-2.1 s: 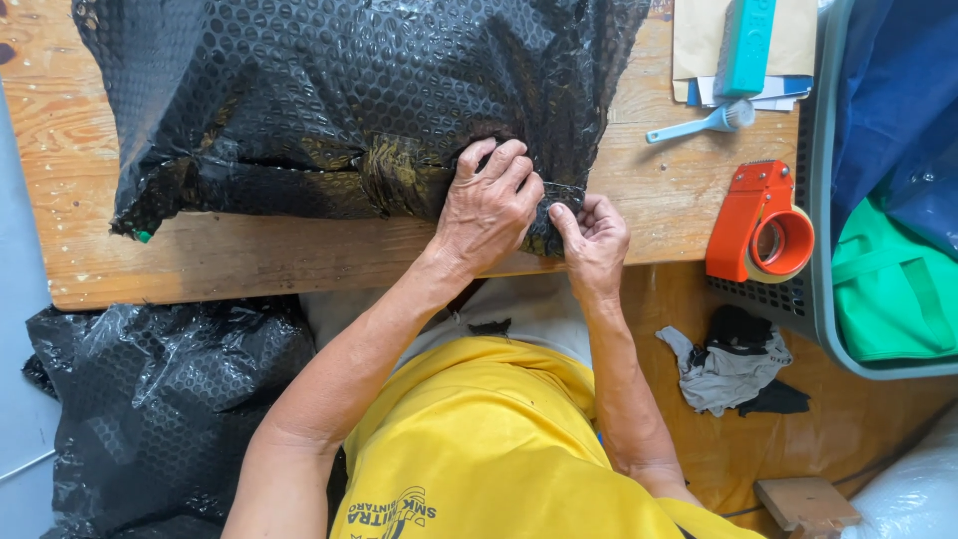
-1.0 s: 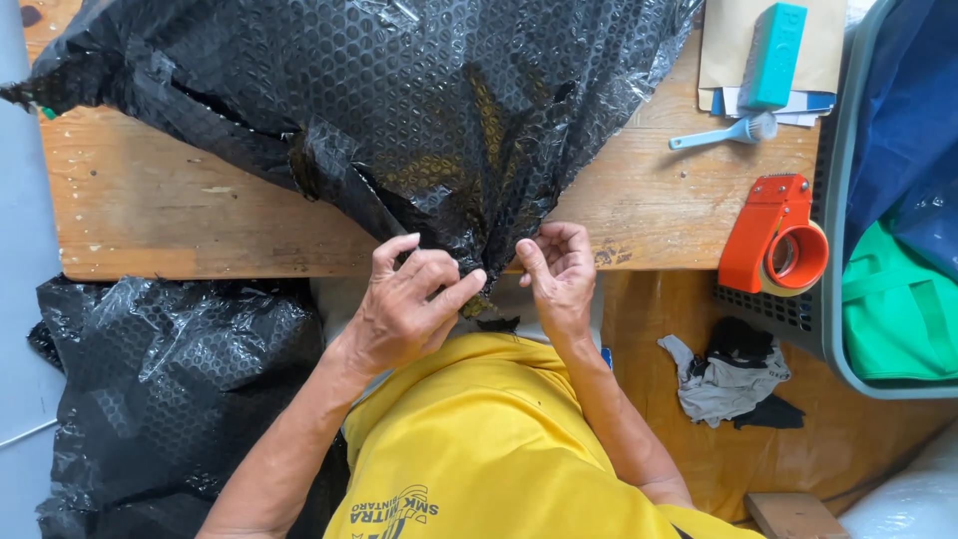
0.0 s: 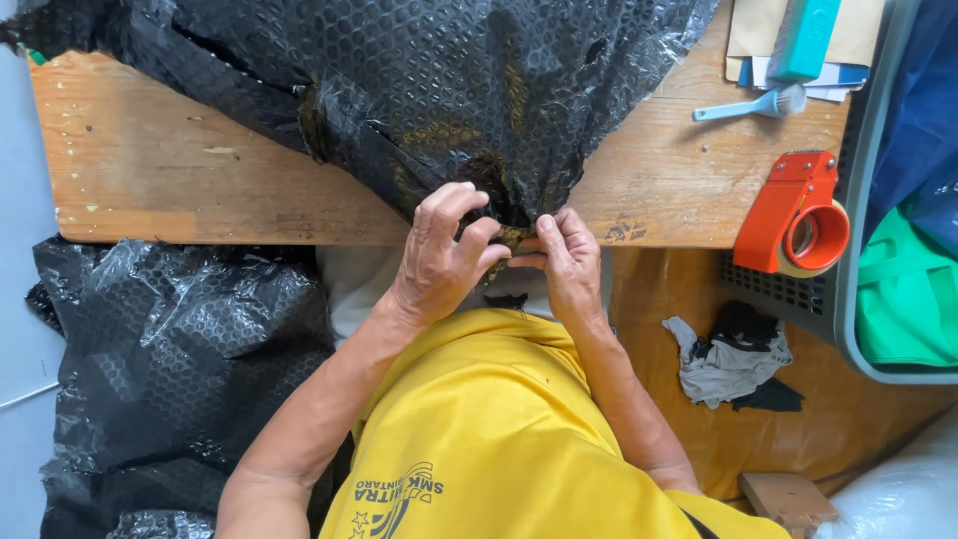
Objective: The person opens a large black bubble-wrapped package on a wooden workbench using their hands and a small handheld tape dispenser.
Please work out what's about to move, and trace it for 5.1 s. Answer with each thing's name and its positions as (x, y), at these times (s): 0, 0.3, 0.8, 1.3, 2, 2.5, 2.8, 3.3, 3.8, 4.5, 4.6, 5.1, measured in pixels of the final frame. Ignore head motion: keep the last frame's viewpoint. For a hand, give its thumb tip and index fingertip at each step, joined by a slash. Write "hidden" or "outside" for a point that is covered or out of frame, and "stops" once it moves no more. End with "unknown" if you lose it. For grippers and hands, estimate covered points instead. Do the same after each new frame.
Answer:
large black bubble-wrapped package: (419, 75) (420, 78) (420, 77) (417, 72) (415, 50) (424, 54) (430, 52) (444, 61) (447, 62) (439, 61) stops
left hand: (512, 239)/(492, 224) (516, 251)/(494, 235) (500, 243)/(514, 209) (563, 214)/(538, 166) (466, 193)/(482, 169) (409, 198)/(417, 179) (425, 159)/(435, 135) (449, 170)/(458, 128) (437, 162)/(479, 139) (551, 131)/(538, 72) (548, 130)/(536, 71) (527, 160)/(521, 84)
right hand: (548, 223)/(540, 236) (525, 230)/(529, 237) (528, 230)/(530, 240) (585, 192)/(572, 186) (721, 43)/(717, 43) (612, 91)/(644, 86) (578, 136)/(629, 115) (563, 148)/(568, 155) (538, 163)/(529, 169) (678, 84)/(679, 67) (705, 43)/(715, 30) (732, 40)/(777, 15)

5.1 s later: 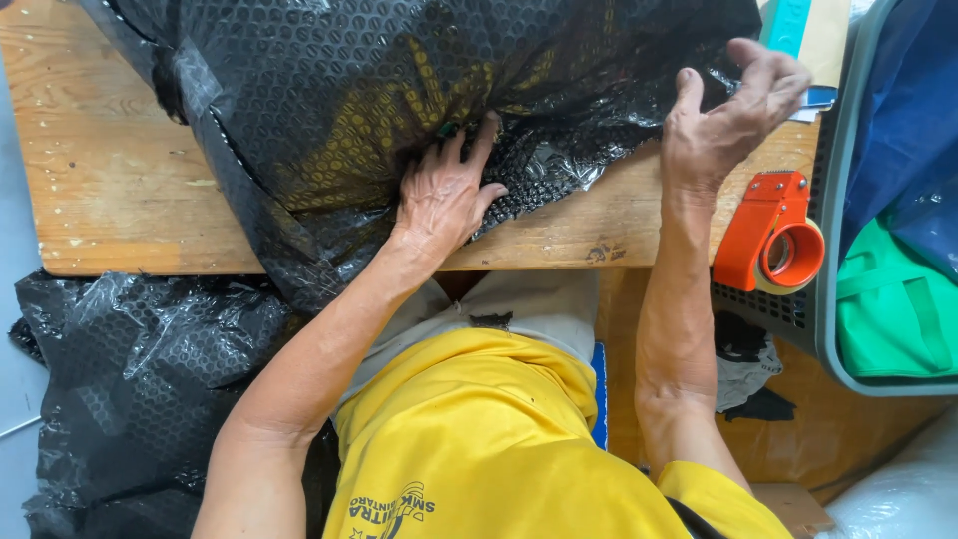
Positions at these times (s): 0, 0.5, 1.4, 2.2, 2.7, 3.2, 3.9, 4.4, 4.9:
large black bubble-wrapped package: (412, 93) (422, 104) (430, 86) (416, 96) (431, 89) (421, 103) (398, 106) (399, 110) (397, 102)
left hand: (502, 189)/(491, 118) (451, 209)/(422, 165) (256, 275)/(217, 275) (240, 235)/(204, 247) (252, 244)/(224, 255) (231, 221)/(212, 233) (316, 218)/(317, 243) (479, 209)/(457, 263) (563, 215)/(579, 226)
right hand: (692, 73)/(730, 51) (483, 162)/(489, 147) (288, 219)/(260, 211) (228, 269)/(208, 261) (252, 243)/(228, 220) (380, 205)/(369, 182) (500, 183)/(493, 148) (504, 153)/(507, 113) (563, 146)/(590, 141)

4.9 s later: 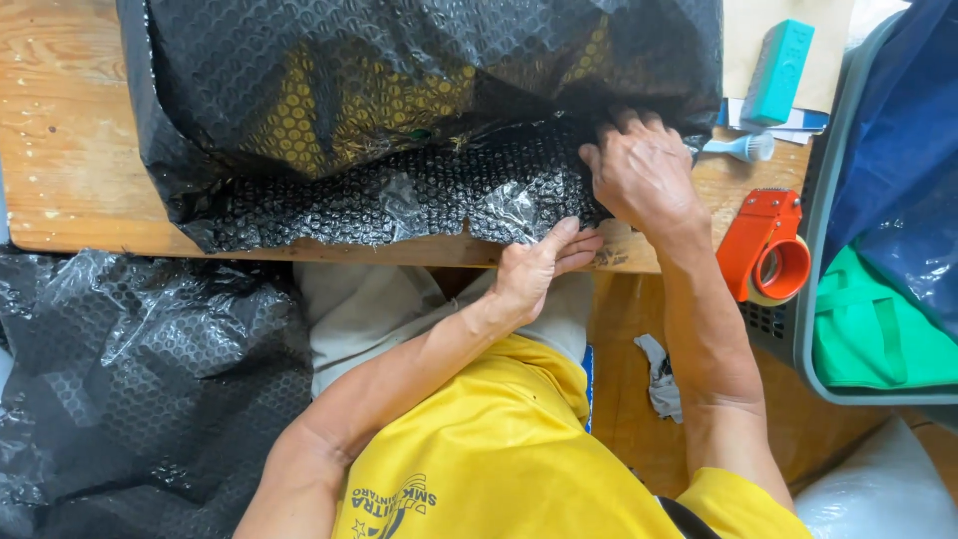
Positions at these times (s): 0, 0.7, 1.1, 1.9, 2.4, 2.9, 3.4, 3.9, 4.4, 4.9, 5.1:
large black bubble-wrapped package: (419, 90) (420, 73) (419, 68) (438, 58) (433, 52) (427, 60) (405, 60) (385, 70) (385, 76) (390, 87) (399, 112)
orange tape dispenser: (763, 249) (763, 249) (763, 249) (763, 249) (763, 249) (763, 249) (763, 249) (763, 249) (763, 249) (772, 238) (749, 268)
left hand: (581, 218)/(590, 230) (598, 104)/(620, 112) (561, 158)/(537, 99) (161, 199)/(192, 189) (174, 138)/(167, 143) (171, 144)/(163, 145) (138, 141)/(131, 99) (624, 134)/(668, 117) (630, 124)/(675, 107) (623, 188)/(657, 186) (616, 269)/(630, 255)
right hand: (582, 149)/(606, 147) (672, 159)/(721, 84) (708, 67)/(696, 50) (738, 55)/(723, 15) (709, 49)/(711, 61) (702, 77)/(711, 84) (687, 101)/(687, 114) (673, 109)/(678, 124) (725, 260)/(784, 267) (745, 237)/(763, 268) (746, 276)/(742, 288)

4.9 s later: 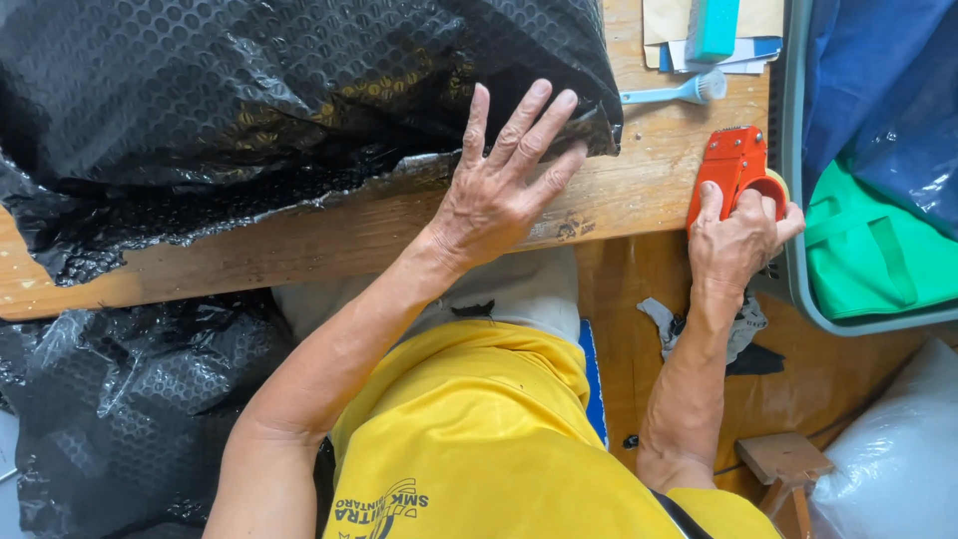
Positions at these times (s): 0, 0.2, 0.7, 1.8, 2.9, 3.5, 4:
large black bubble-wrapped package: (292, 102) (306, 125) stops
orange tape dispenser: (737, 180) (710, 214) (531, 295) (498, 316) (728, 169) (732, 179) (732, 179)
small piece of clear tape: hidden hidden hidden (458, 253) (555, 251) (560, 275) (561, 270)
left hand: (546, 158)/(579, 149) (551, 240)/(558, 223) (467, 241)/(508, 224) (456, 243)/(451, 226) (528, 298)/(546, 222) (546, 346)/(537, 217) (557, 356)/(541, 235)
right hand: (708, 184)/(731, 212) (706, 224)/(706, 237) (541, 310)/(541, 308) (492, 330)/(527, 336) (684, 181)/(730, 206) (584, 274)/(582, 245) (589, 264)/(595, 233)

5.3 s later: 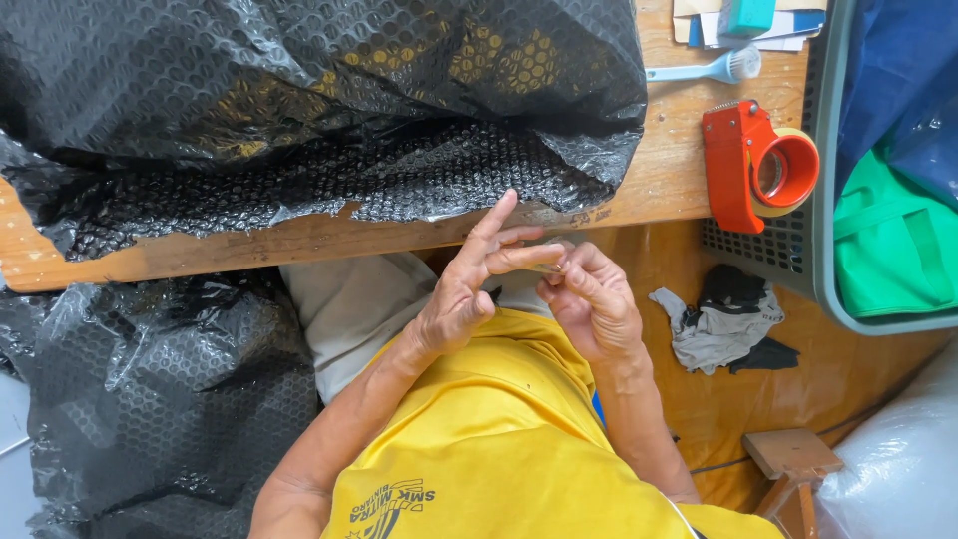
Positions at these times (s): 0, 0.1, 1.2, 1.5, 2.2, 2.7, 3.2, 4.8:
large black bubble-wrapped package: (317, 108) (317, 108) (317, 108) (317, 108) (301, 65) (291, 37) (284, 31) (304, 28)
small piece of clear tape: (551, 260) (551, 272) (639, 280) (671, 268) (622, 206) outside outside outside
left hand: (485, 317)/(515, 198) (526, 336)/(522, 212) (572, 304)/(561, 257) (552, 200)/(552, 180) unknown
right hand: (569, 271)/(567, 272) (576, 279)/(577, 283) (665, 297)/(662, 307) (662, 311)/(707, 285) (621, 219)/(651, 213) (647, 57)/(726, 13) outside outside

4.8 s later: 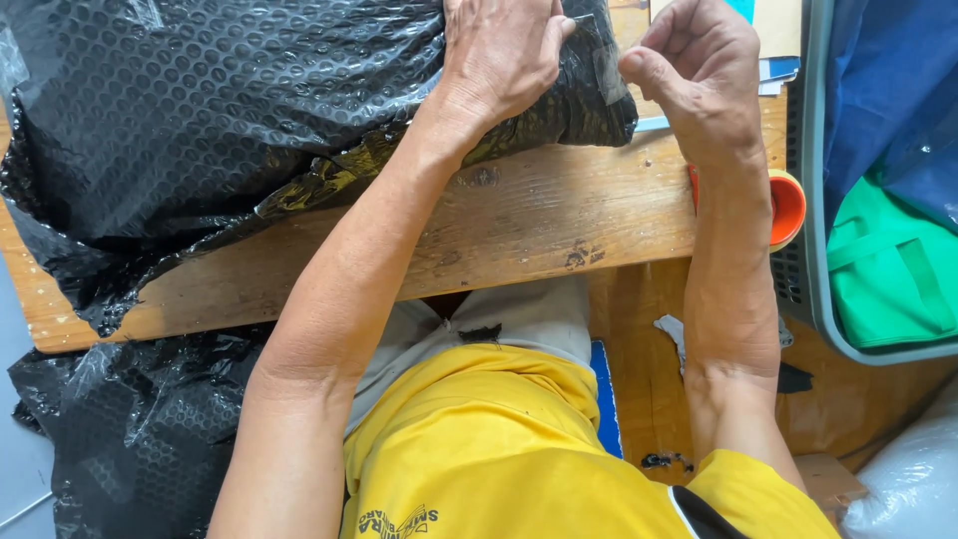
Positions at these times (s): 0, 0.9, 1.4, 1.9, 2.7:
left hand: (568, 19)/(547, 24) (564, 22)/(540, 26) (558, 37)/(544, 19) (559, 35)/(540, 27) (295, 196)/(278, 161)
right hand: (618, 48)/(640, 46) (622, 26)/(659, 5) (532, 84)/(599, 26) (526, 86)/(577, 26) (347, 181)/(345, 133)

